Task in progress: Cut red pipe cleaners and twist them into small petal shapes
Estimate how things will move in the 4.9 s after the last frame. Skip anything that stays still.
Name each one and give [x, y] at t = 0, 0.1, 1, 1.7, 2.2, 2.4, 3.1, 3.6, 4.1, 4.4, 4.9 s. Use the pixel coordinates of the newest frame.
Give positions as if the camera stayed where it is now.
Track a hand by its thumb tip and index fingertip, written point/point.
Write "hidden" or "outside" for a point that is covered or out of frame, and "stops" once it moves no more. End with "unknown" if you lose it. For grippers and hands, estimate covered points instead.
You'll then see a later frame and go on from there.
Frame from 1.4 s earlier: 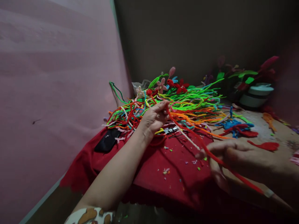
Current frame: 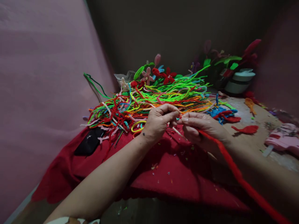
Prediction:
red pipe cleaner: [221, 146] [223, 147] [233, 148] [236, 154] [236, 151] [234, 152] [232, 157] [231, 160] [222, 164] [223, 166] [223, 162]
scissors with yellow and red handles: [142, 127] [142, 127] [153, 127] [159, 132] [163, 131] [164, 131] [166, 135] [168, 136] [168, 137] [168, 136] [154, 123]
left hand: [180, 114]/[179, 115] [182, 116]/[181, 117] [151, 131]/[146, 130] [142, 139]/[148, 137] [149, 138]/[153, 135] [152, 138]/[154, 137] [151, 148]/[154, 142] [152, 147]/[157, 146] [153, 148]/[158, 144] [154, 145]/[158, 143] [147, 132]/[145, 126]
right hand: [182, 120]/[183, 124] [183, 121]/[185, 126] [184, 123]/[181, 125] [184, 127]/[186, 129] [185, 126]/[185, 127] [184, 126]/[184, 127] [184, 127]/[188, 131] [184, 128]/[188, 133] [185, 128]/[191, 135] [185, 129]/[190, 136] [184, 125]/[188, 130]

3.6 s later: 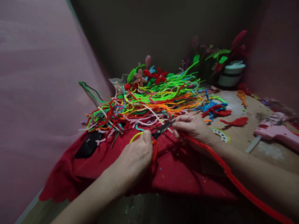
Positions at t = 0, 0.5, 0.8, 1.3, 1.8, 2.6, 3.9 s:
red pipe cleaner: [213, 152] [205, 157] [206, 159] [206, 155] [199, 153] [176, 122] [197, 117]
scissors with yellow and red handles: [157, 134] [157, 135] [157, 134] [144, 122] [135, 120] stops
left hand: [143, 146]/[149, 144] [145, 147]/[150, 143] [145, 143]/[151, 142] [140, 131]/[139, 127] [191, 149]/[201, 130] [138, 111]/[149, 107] [166, 130]/[167, 134]
right hand: [172, 126]/[175, 130] [172, 125]/[177, 132] [172, 126]/[176, 132] [171, 123]/[175, 127] [182, 110]/[187, 113] [190, 103]/[193, 104] [168, 130]/[172, 136]

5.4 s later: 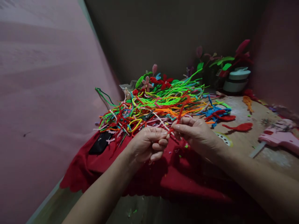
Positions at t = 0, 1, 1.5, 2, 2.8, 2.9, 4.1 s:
red pipe cleaner: [180, 116] [193, 117] [183, 124] [186, 121] [182, 120] [182, 120] [191, 118]
scissors with yellow and red handles: [143, 121] [143, 121] [143, 121] [143, 121] hidden hidden [158, 131]
left hand: [168, 136]/[167, 139] [169, 129]/[167, 133] [169, 127]/[167, 133] [171, 128]/[174, 131] unknown
right hand: [172, 126]/[177, 133] [171, 129]/[171, 132] [171, 132]/[171, 134] [172, 129]/[168, 127] [172, 126]/[174, 127] [172, 126]/[174, 126] [175, 125]/[171, 123]

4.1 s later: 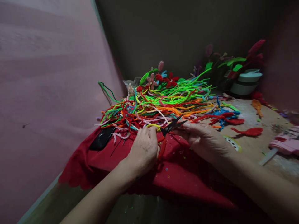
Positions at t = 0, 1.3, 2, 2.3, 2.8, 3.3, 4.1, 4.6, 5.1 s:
red pipe cleaner: [202, 118] [199, 119] [196, 120] [196, 119] [200, 119] [207, 117] [195, 119] stops
scissors with yellow and red handles: [164, 131] [163, 133] [163, 134] [163, 135] [164, 136] [165, 134] [145, 121] stops
left hand: [152, 142]/[157, 134] [150, 142]/[155, 137] [148, 143]/[154, 139] [149, 142]/[156, 136] [152, 148]/[159, 144] [153, 144]/[159, 142] [142, 125]/[142, 123] [179, 135]/[181, 131] [176, 136]/[173, 139]
right hand: [183, 125]/[179, 123] [181, 127]/[177, 125] [179, 130]/[177, 129] [179, 130]/[176, 130] [179, 129]/[177, 127] [180, 127]/[177, 127] [179, 128]/[180, 127] [181, 129]/[185, 133] [178, 130]/[182, 133]

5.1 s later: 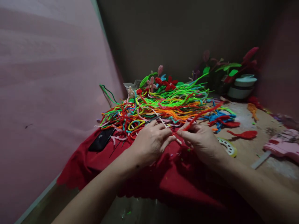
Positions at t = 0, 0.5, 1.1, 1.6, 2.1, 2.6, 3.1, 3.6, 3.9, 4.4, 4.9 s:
red pipe cleaner: [192, 121] [188, 121] [188, 127] [195, 131] [193, 128] [186, 115] [186, 121] [187, 121] [187, 120] [181, 117] [176, 118]
left hand: [174, 138]/[171, 141] [170, 137]/[168, 145] [164, 141]/[163, 148] [171, 153]/[168, 161] [169, 144]/[166, 150] [166, 136]/[163, 141] [162, 112]/[158, 117] [175, 106]/[171, 104] [185, 119]/[186, 122] [187, 119]/[185, 122] [179, 117]/[177, 121]
right hand: [176, 132]/[179, 135] [193, 111]/[193, 116] [197, 109]/[196, 109] [209, 104]/[213, 101] [213, 98]/[213, 97] [205, 100]/[201, 102] [185, 119]/[183, 117] [186, 119]/[181, 117] [185, 119]/[181, 118] [183, 127]/[179, 133] [181, 125]/[184, 124]

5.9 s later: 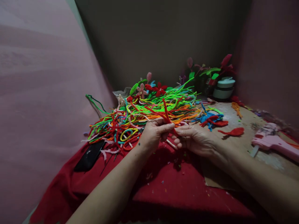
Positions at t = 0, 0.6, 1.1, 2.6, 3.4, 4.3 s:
red pipe cleaner: [170, 125] [171, 129] [171, 128] [172, 138] [171, 127] [172, 130]
left hand: [175, 125]/[171, 128] [172, 123]/[168, 128] [176, 126]/[170, 133] [175, 135]/[177, 137] [175, 131]/[171, 135] [177, 134]/[172, 137]
right hand: [174, 132]/[175, 133] [173, 132]/[173, 136] [173, 132]/[174, 136] [177, 138]/[180, 141] [176, 133]/[174, 139] [178, 136]/[177, 142]

